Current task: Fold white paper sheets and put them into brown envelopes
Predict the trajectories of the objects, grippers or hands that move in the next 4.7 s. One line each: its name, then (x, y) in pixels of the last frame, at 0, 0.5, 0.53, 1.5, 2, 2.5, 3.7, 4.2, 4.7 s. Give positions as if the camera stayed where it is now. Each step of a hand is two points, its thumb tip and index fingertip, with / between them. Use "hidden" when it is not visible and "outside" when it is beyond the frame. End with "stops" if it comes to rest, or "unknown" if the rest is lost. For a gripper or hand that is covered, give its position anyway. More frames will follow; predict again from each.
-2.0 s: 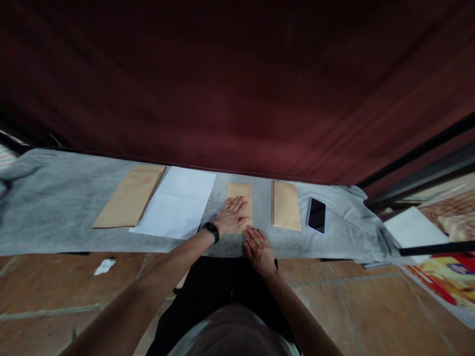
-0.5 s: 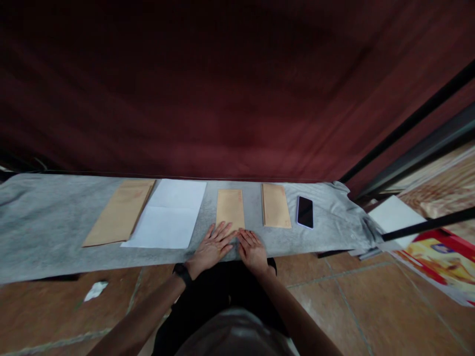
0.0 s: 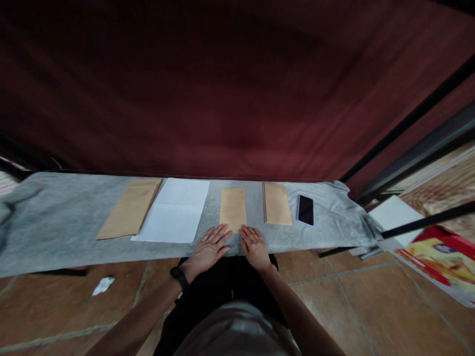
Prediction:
left hand: (228, 249)/(232, 234) (228, 251)/(231, 234) (228, 251)/(231, 235) (229, 250)/(230, 235) (229, 238)/(228, 222) (237, 231)/(235, 232) (240, 255)/(237, 237) (240, 247)/(239, 232) (245, 222)/(244, 210)
right hand: (244, 241)/(239, 231) (236, 243)/(233, 231) (237, 243)/(234, 231) (244, 226)/(243, 226) (241, 226)/(238, 226) (239, 240)/(232, 228) (242, 250)/(238, 236) stops

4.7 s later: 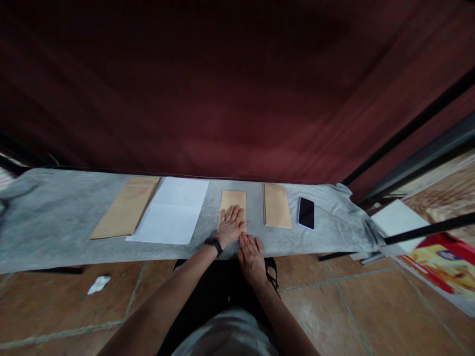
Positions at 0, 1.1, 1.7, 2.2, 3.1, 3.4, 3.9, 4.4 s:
left hand: (244, 224)/(244, 211) (242, 212)/(242, 202) (234, 246)/(237, 230) (230, 249)/(235, 232) (228, 257)/(234, 239) stops
right hand: (241, 251)/(239, 237) (242, 250)/(239, 237) (241, 251)/(239, 238) (231, 255)/(231, 239) (234, 247)/(236, 232) (235, 235)/(235, 222) (236, 214)/(238, 204) (226, 215)/(226, 205)

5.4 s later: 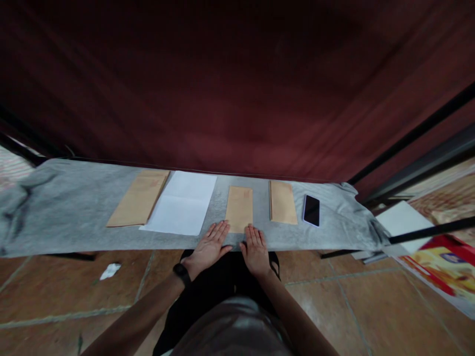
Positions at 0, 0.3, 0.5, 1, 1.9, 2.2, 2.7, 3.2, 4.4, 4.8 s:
brown envelope: (240, 209) (240, 209) (240, 209) (240, 209) (240, 209) (240, 209) (240, 209) (240, 209) (243, 199) (245, 209)
left hand: (231, 247)/(231, 227) (240, 251)/(242, 233) (235, 249)/(235, 230) (233, 250)/(233, 230) (245, 224)/(247, 213) (251, 212)/(252, 202) (253, 204)/(252, 193) (240, 227)/(242, 216) (248, 224)/(242, 211) (244, 231)/(233, 216)
right hand: (242, 244)/(246, 228) (242, 244)/(246, 228) (242, 244)/(247, 228) (238, 247)/(237, 232) (241, 247)/(242, 233) (242, 247)/(242, 230) (244, 247)/(242, 230) (243, 247)/(242, 232) (249, 230)/(246, 225) (247, 229)/(246, 233)

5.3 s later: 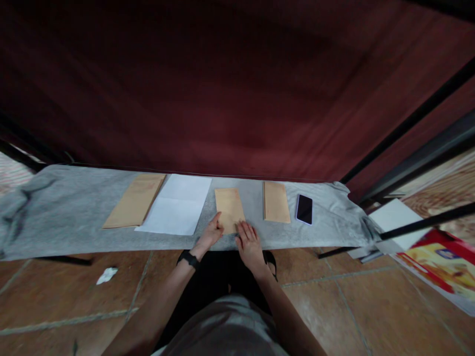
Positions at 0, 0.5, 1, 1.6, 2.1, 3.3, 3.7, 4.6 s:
left hand: (225, 230)/(222, 214) (236, 233)/(239, 222) (235, 243)/(235, 226) (234, 244)/(234, 226) (233, 245)/(236, 228) (237, 248)/(244, 231) (238, 249)/(244, 232) (231, 246)/(236, 231)
right hand: (239, 239)/(237, 227) (236, 241)/(236, 228) (238, 240)/(237, 228) (244, 227)/(243, 222) (244, 229)/(245, 229) (246, 227)/(250, 229) (246, 229)/(247, 228) (238, 247)/(239, 232)

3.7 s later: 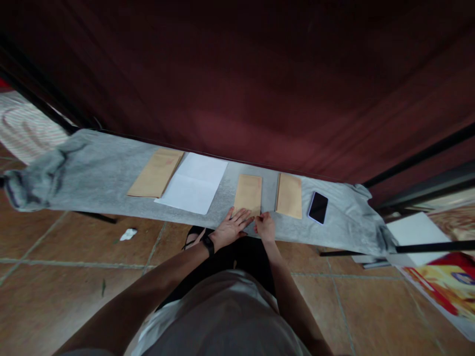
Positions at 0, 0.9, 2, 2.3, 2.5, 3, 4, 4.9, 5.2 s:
brown envelope: (249, 196) (250, 195) (250, 195) (250, 195) (250, 195) (250, 194) (291, 193) stops
left hand: (246, 234)/(254, 219) (240, 230)/(247, 217) (258, 193)/(259, 184) (249, 217)/(255, 208) (242, 225)/(246, 213) (241, 222)/(245, 208) (241, 223)/(243, 212) (232, 222)/(235, 209) (211, 211)/(203, 198)
right hand: (257, 217)/(258, 216) (247, 232)/(249, 218) (249, 234)/(251, 217) (251, 231)/(250, 218) (257, 225)/(258, 213) (257, 212)/(259, 212) (300, 210)/(303, 214) (285, 219)/(286, 216) (270, 223)/(268, 216)

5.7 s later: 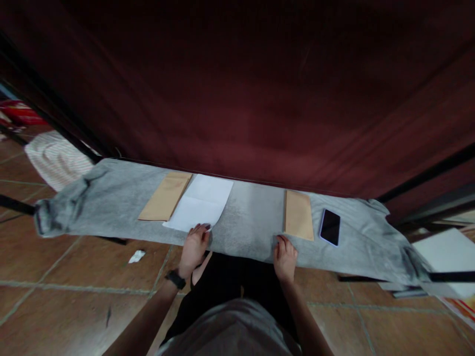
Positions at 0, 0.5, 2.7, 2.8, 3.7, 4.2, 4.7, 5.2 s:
white paper sheet: (201, 202) (202, 201) (234, 217) (234, 216) (254, 221) stops
left hand: (207, 232)/(210, 228) (205, 226)/(201, 230) (210, 224)/(210, 224) (211, 229)/(208, 226) (176, 208)/(178, 205) (226, 227)/(229, 217) (245, 232)/(245, 218) (244, 233)/(238, 218)
right hand: (278, 247)/(276, 237) (278, 248)/(276, 238) (253, 233)/(251, 232) (254, 232)/(253, 231) (278, 239)/(278, 240) (276, 239)/(276, 233) (262, 234)/(261, 223) (256, 227)/(261, 215)

